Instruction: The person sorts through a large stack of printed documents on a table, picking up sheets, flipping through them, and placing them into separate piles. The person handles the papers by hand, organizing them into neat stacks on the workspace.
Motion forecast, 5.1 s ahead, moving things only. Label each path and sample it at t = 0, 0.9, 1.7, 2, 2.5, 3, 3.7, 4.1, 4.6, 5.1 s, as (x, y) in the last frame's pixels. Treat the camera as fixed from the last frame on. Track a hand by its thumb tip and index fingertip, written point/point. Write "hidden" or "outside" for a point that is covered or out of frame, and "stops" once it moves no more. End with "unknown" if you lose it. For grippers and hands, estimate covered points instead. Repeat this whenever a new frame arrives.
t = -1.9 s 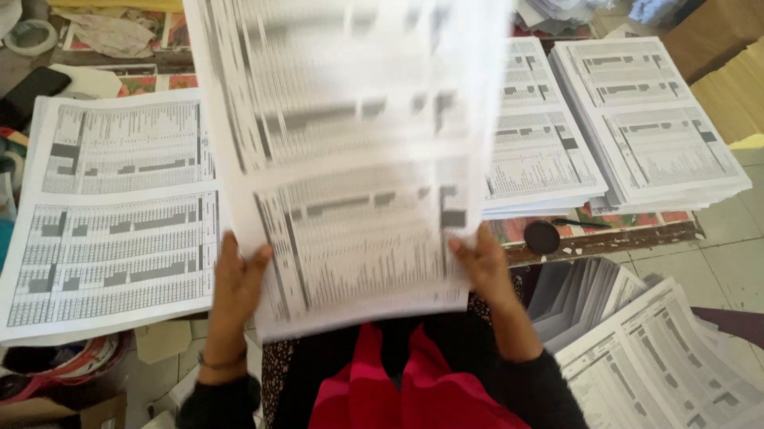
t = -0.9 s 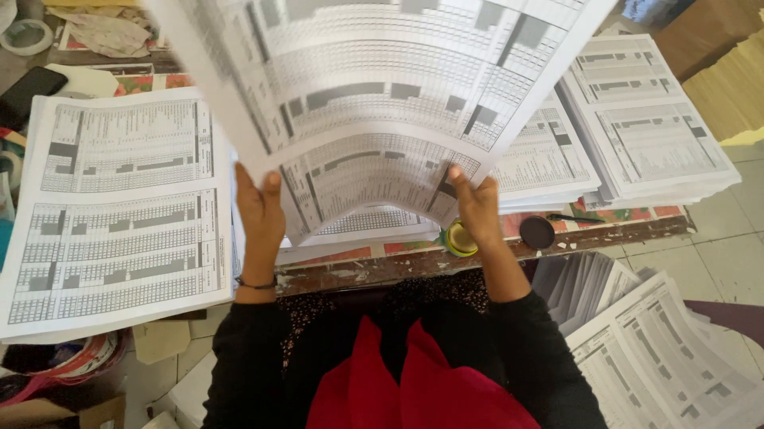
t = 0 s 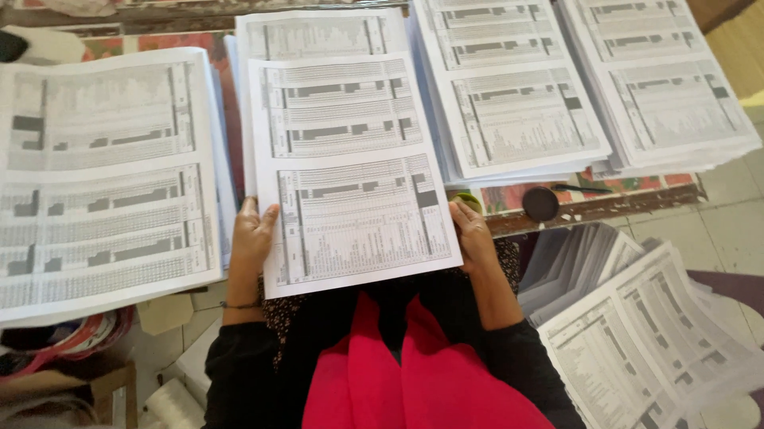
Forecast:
bundle of printed sheets: (350, 157) (358, 160) (525, 195) (514, 195) (441, 163) (354, 152) (355, 147) (352, 154) (342, 146) (335, 148)
left hand: (274, 205)/(272, 200) (296, 216)/(287, 198) (448, 272)/(467, 235) (446, 268)/(464, 232) (358, 216)/(351, 196) (279, 200)/(269, 181) (278, 196)/(266, 174) (271, 220)/(264, 190) (262, 256)/(253, 228) (256, 266)/(251, 245)
right hand: (450, 205)/(443, 207) (458, 207)/(454, 211) (539, 256)/(534, 251) (532, 258)/(527, 250) (515, 236)/(511, 222) (456, 221)/(449, 217) (456, 225)/(448, 221) (449, 242)/(451, 225) (440, 234)/(446, 210) (315, 275)/(317, 238)

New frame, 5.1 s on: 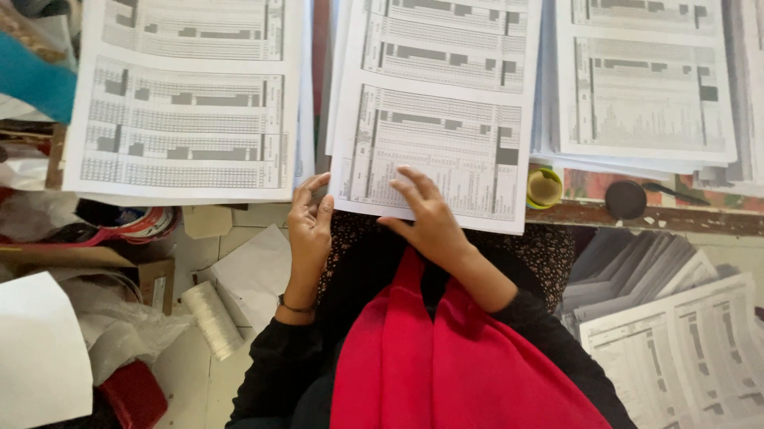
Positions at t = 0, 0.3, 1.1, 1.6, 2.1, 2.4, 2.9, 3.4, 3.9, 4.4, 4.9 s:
bundle of printed sheets: (439, 86) (433, 91) (431, 95) (430, 97) (426, 96) (426, 96) (428, 93) (426, 88) (433, 92) (441, 85) (443, 91)
left hand: (331, 196)/(328, 174) (329, 200)/(345, 188) (343, 199)/(336, 201) (360, 193)/(366, 185) (338, 200)/(322, 182) (336, 199)/(319, 177) (337, 199)/(328, 182) (343, 197)/(337, 198) (339, 193)/(332, 193) (337, 181)/(324, 171) (351, 185)/(346, 172)
right hand: (383, 218)/(394, 182) (360, 202)/(369, 184) (427, 173)/(410, 171) (447, 163)/(439, 160) (554, 142)/(534, 126) (559, 145)/(539, 127) (544, 150)/(528, 130) (533, 151)/(520, 131) (453, 176)/(446, 183) (504, 163)/(558, 130) (385, 213)/(385, 184)

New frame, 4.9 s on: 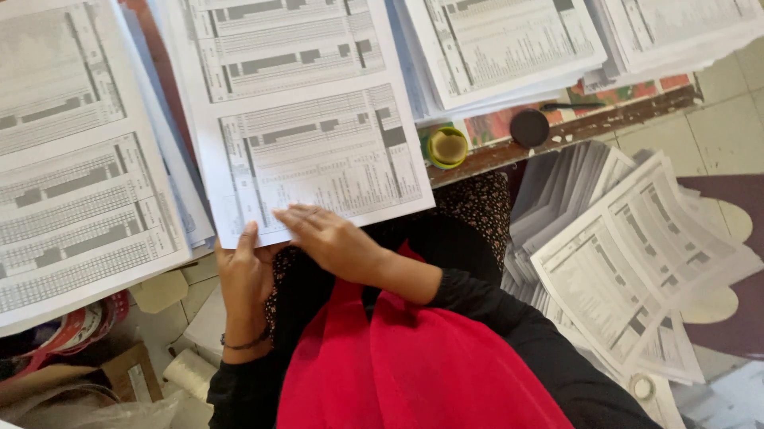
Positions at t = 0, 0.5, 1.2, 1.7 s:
bundle of printed sheets: (301, 95) (296, 98) (289, 110) (294, 104)
left hand: (250, 223)/(241, 211) (210, 238)/(209, 219) (236, 247)/(213, 231) (226, 239)/(224, 231)
right hand: (291, 239)/(278, 212) (370, 222)/(371, 181) (390, 151)/(376, 141) (339, 231)/(340, 215)

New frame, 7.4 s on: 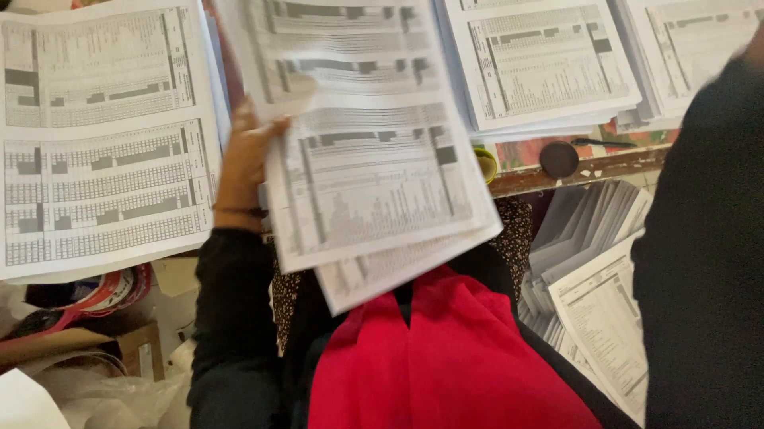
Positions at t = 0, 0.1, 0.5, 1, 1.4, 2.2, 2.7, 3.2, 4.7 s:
bundle of printed sheets: (364, 110) (371, 109) (397, 108) (389, 112) (383, 129) (377, 128) (388, 47) (381, 39) (659, 209)
left hand: (289, 119)/(268, 90) (299, 121)/(268, 94) (282, 125)/(280, 111) (329, 238)/(327, 242) (291, 231)/(309, 224) (332, 203)/(325, 194) (297, 154)/(244, 108) (263, 61)/(245, 34) (564, 220)/(557, 201)

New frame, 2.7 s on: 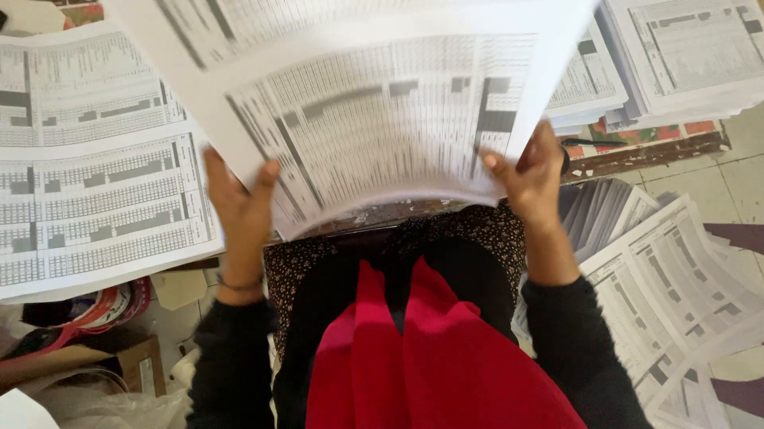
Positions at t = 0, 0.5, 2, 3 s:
bundle of printed sheets: (370, 54) (361, 46) (648, 204) (656, 289)
left hand: (282, 161)/(229, 118) (243, 71)/(225, 46) (552, 219)/(545, 200) (397, 189)/(395, 136)
right hand: (475, 144)/(500, 119) (455, 74)/(465, 50) (625, 300)/(637, 308) (644, 306)/(672, 305)

